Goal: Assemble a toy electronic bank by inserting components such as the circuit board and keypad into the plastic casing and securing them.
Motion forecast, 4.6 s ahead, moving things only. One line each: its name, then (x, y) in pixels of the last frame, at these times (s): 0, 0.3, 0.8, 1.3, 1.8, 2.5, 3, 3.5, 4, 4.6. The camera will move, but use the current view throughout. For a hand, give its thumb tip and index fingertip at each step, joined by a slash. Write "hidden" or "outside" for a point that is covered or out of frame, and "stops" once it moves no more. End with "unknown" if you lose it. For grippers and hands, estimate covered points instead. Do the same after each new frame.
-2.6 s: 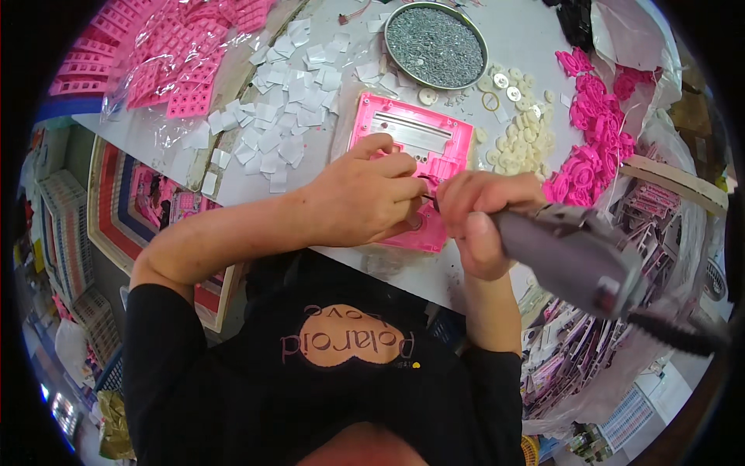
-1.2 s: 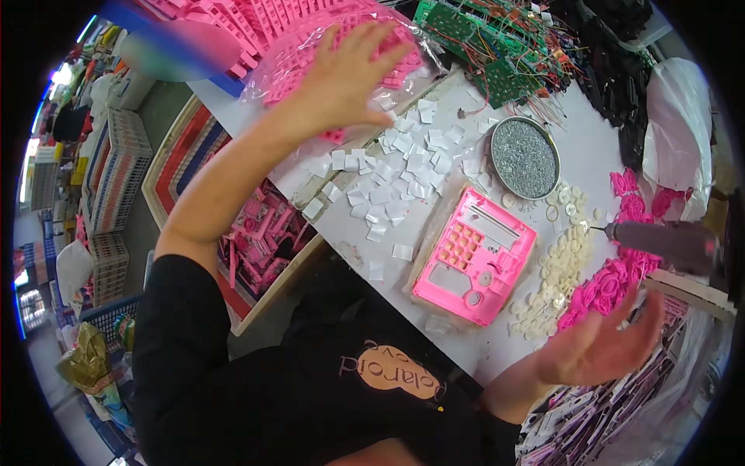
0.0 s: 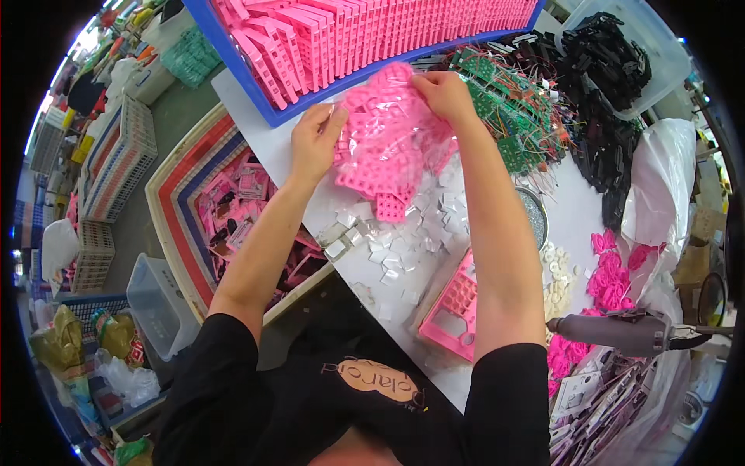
clear plastic bag of pink keypads: (384, 137) (422, 142) (407, 137) (421, 141) stops
pink plastic keypad: hidden hidden hidden (434, 204) (451, 282) (450, 296) (454, 295) (459, 294) stops
brown-backed circuit board with wires: hidden hidden hidden hidden hidden hidden hidden (515, 158) (556, 212) (467, 239)
left hand: (340, 118)/(339, 113) (369, 91)/(368, 100) (356, 114)/(352, 88) (386, 150)/(391, 118) (437, 294)/(448, 269) (433, 262)/(442, 246) (486, 210)/(487, 196) (513, 148)/(506, 138) (537, 214)/(555, 214) (460, 230)/(472, 216)
right hand: (406, 77)/(419, 81) (488, 85)/(482, 91) (441, 74)/(448, 66) (432, 211)/(448, 204) (471, 281)/(475, 269) (441, 321)/(456, 286) (418, 350)/(448, 288) (418, 347)/(450, 287) (554, 285)/(527, 244) (516, 262)/(493, 258)

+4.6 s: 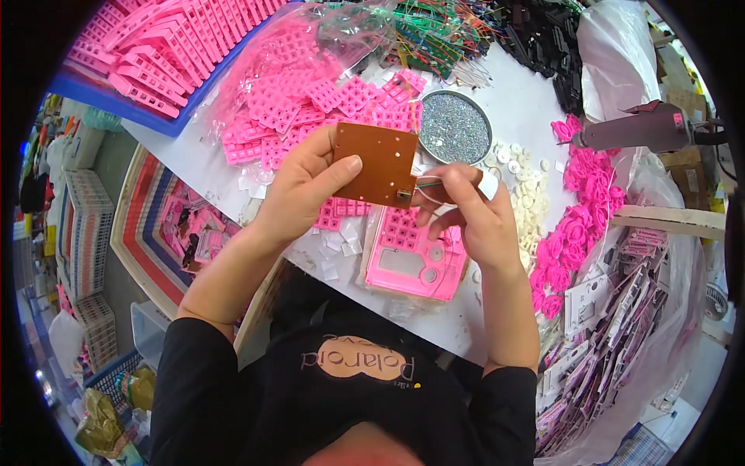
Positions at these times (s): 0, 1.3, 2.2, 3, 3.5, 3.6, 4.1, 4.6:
grey electric screwdriver: (638, 129) (638, 129) (638, 129) (638, 129) (638, 129) (638, 129) (638, 129) (599, 205)
brown-backed circuit board with wires: (375, 164) (400, 289) (412, 232) (409, 228) (405, 225) (406, 225) (407, 225) (419, 217)
left hand: (361, 157)/(376, 136) (366, 287)/(379, 278) (371, 316)/(380, 256) (380, 287)/(396, 249) (435, 132)/(436, 128) (442, 105)/(439, 104) (448, 109)/(439, 107) (424, 248)/(422, 243)
right hand: (447, 173)/(419, 176) (462, 352)/(467, 283) (418, 227)/(412, 206) (429, 231)/(450, 185) (395, 279)/(408, 238) (394, 279)/(407, 239) (404, 282)/(408, 242) (568, 209)/(564, 161)

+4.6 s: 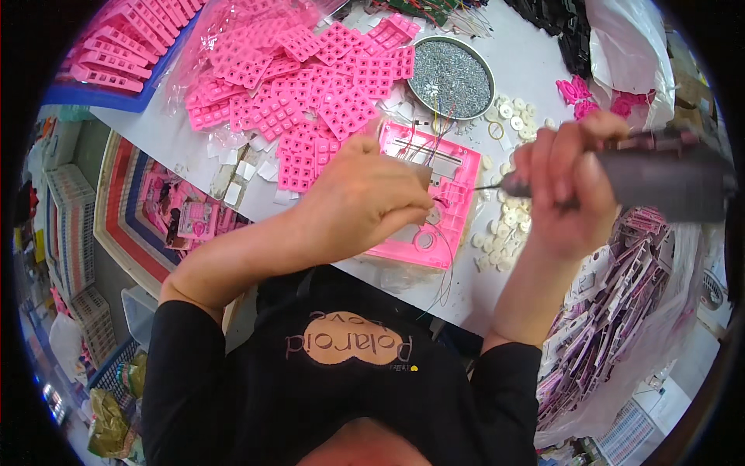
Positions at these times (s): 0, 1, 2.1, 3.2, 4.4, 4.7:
grey electric screwdriver: (634, 183) (569, 218) (571, 248) (597, 275) (546, 256) (532, 267)
left hand: (419, 213)/(417, 207) (386, 226)/(378, 217) (436, 86)/(432, 77) (369, 263)/(378, 253) (351, 238)/(354, 233) (355, 242)/(357, 235)
right hand: (600, 183)/(594, 124) (461, 177)/(480, 165) (475, 243)/(485, 201) (532, 273)/(543, 225) (434, 240)/(448, 204) (404, 242)/(423, 224)

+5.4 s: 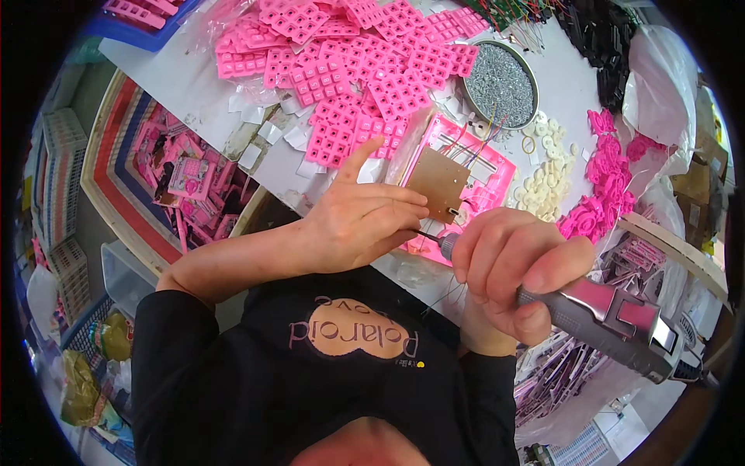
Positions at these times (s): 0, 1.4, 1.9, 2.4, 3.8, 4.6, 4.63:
grey electric screwdriver: (582, 312) (658, 179) stops
left hand: (409, 231)/(414, 220) (404, 222)/(415, 218) (420, 211)/(422, 201) (418, 215)/(429, 201) (414, 215)/(426, 204) (423, 213)/(431, 209) (423, 214)/(432, 210)
right hand: (526, 332)/(541, 282) (472, 195)/(488, 144) (445, 208)/(446, 199) (446, 208)/(452, 209) (447, 208)/(451, 207) (439, 222)/(448, 212) (440, 221)/(450, 212)

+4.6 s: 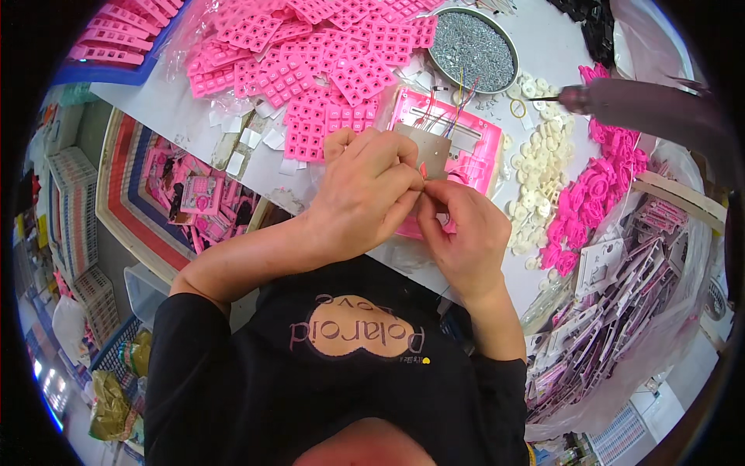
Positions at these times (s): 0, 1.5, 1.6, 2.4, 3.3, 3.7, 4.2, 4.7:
left hand: (407, 195)/(412, 188) (393, 208)/(406, 193) (392, 208)/(405, 191) (365, 178)/(390, 170) (381, 197)/(384, 186) (384, 203)/(384, 192) (401, 248)/(418, 237) (404, 255)/(443, 246)
right hand: (426, 200)/(433, 188) (409, 227)/(399, 204) (410, 230)/(399, 207) (404, 243)/(390, 209) (452, 205)/(456, 191) (448, 247)/(455, 239) (444, 252)/(452, 241) (453, 262)/(454, 244)

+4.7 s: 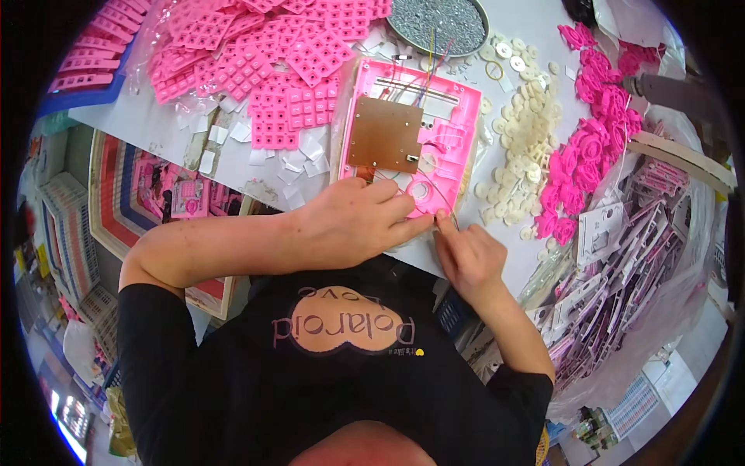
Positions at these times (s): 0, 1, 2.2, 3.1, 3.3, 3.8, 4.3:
left hand: (386, 235)/(427, 220) (402, 86)/(388, 55) (409, 107)/(412, 98) (405, 121)/(405, 112) (409, 129)/(410, 123) (414, 112)/(411, 105) (418, 103)/(416, 100)
right hand: (441, 237)/(439, 218) (407, 118)/(410, 104) (431, 80)/(430, 65) (436, 151)/(444, 145) (440, 151)/(445, 145) (440, 131)/(445, 122) (436, 128)/(444, 122)

